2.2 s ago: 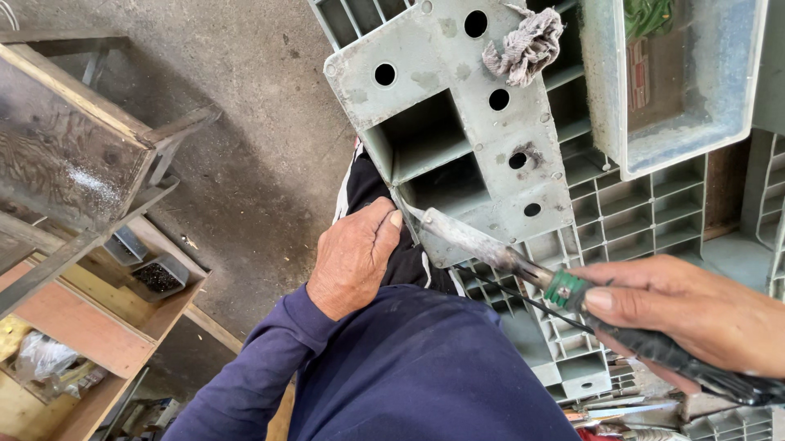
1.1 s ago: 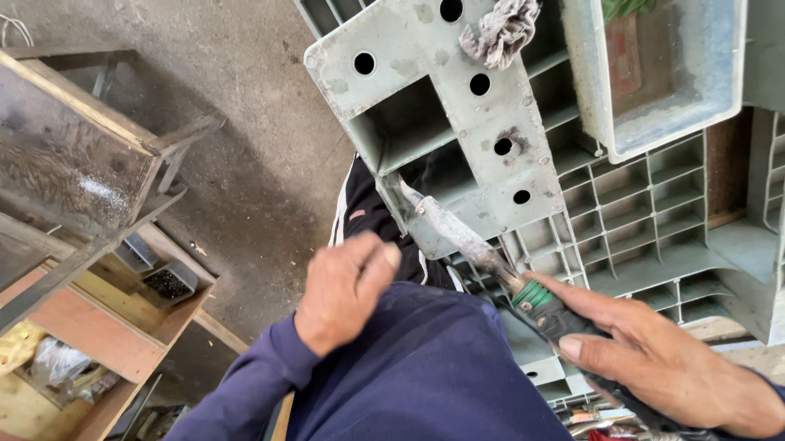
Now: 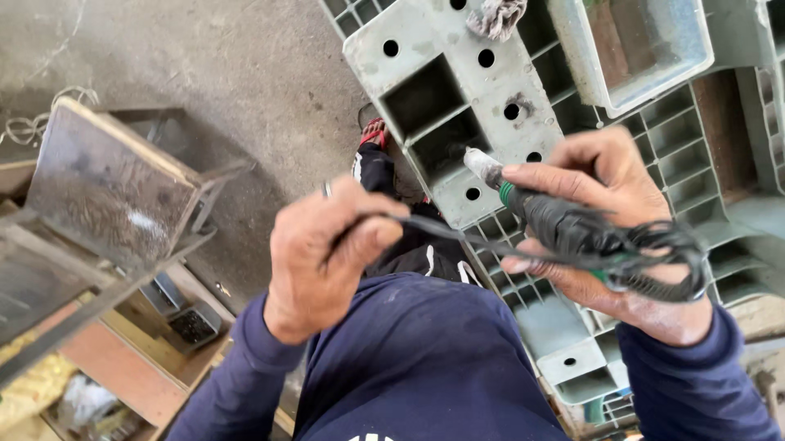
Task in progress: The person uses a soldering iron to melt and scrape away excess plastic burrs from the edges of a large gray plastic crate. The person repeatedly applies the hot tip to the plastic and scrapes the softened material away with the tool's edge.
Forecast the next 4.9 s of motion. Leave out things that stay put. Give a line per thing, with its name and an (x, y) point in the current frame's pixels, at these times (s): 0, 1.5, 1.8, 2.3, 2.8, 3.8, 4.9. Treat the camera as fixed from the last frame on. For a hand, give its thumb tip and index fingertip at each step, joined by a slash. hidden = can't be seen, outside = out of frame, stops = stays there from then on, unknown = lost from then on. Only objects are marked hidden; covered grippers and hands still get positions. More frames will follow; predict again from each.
green and black corded soldering iron: (552, 218) (535, 128) (526, 105) (493, 72) (406, 43) (383, 86) (459, 122)
left hand: (397, 230)/(398, 213) (457, 94)/(471, 43) (453, 84)/(469, 40) (453, 76)/(466, 37) (443, 32)/(459, 15) (443, 33)/(459, 15) (378, 126)/(381, 125)
right hand: (519, 249)/(522, 171) (492, 93)/(522, 99) (470, 69)/(486, 91) (433, 60)/(457, 62) (339, 64)/(366, 43) (327, 116)/(362, 96) (395, 141)/(423, 126)

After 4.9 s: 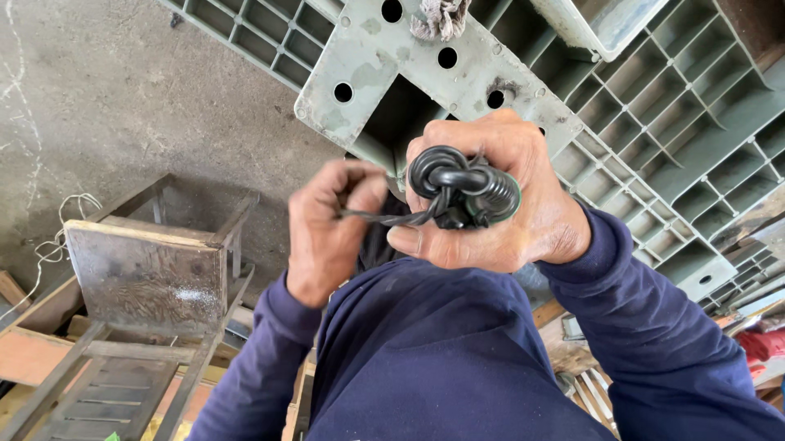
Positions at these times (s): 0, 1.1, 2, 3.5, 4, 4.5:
green and black corded soldering iron: (472, 194) (483, 225) (614, 203) (637, 197) (634, 198) (626, 195)
left hand: (376, 181)/(378, 174) (423, 211)/(423, 201) (419, 203)/(418, 197) stops
right hand: (414, 240)/(436, 211) (442, 270)/(422, 225) (586, 217)/(557, 175) (655, 214)/(578, 171) stops

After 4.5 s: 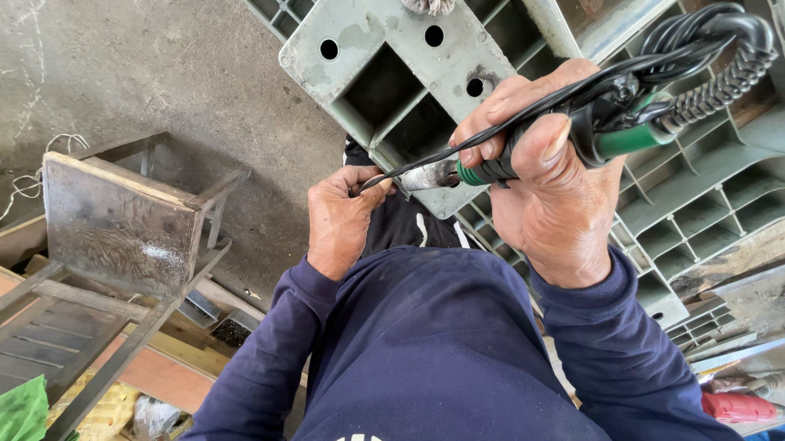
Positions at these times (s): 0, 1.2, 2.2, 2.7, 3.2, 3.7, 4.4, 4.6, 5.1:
green and black corded soldering iron: (540, 149) (494, 134) (478, 126) (434, 104) (443, 84) (454, 94) (465, 102) (485, 91) (496, 88)
right hand: (555, 153)/(512, 129) (440, 148)/(465, 112) (390, 142)/(425, 116) (363, 113)/(389, 105) (371, 76)/(395, 74) (386, 93)/(410, 89) (408, 112)/(442, 74) (451, 98)/(472, 58) (479, 100)/(482, 56)

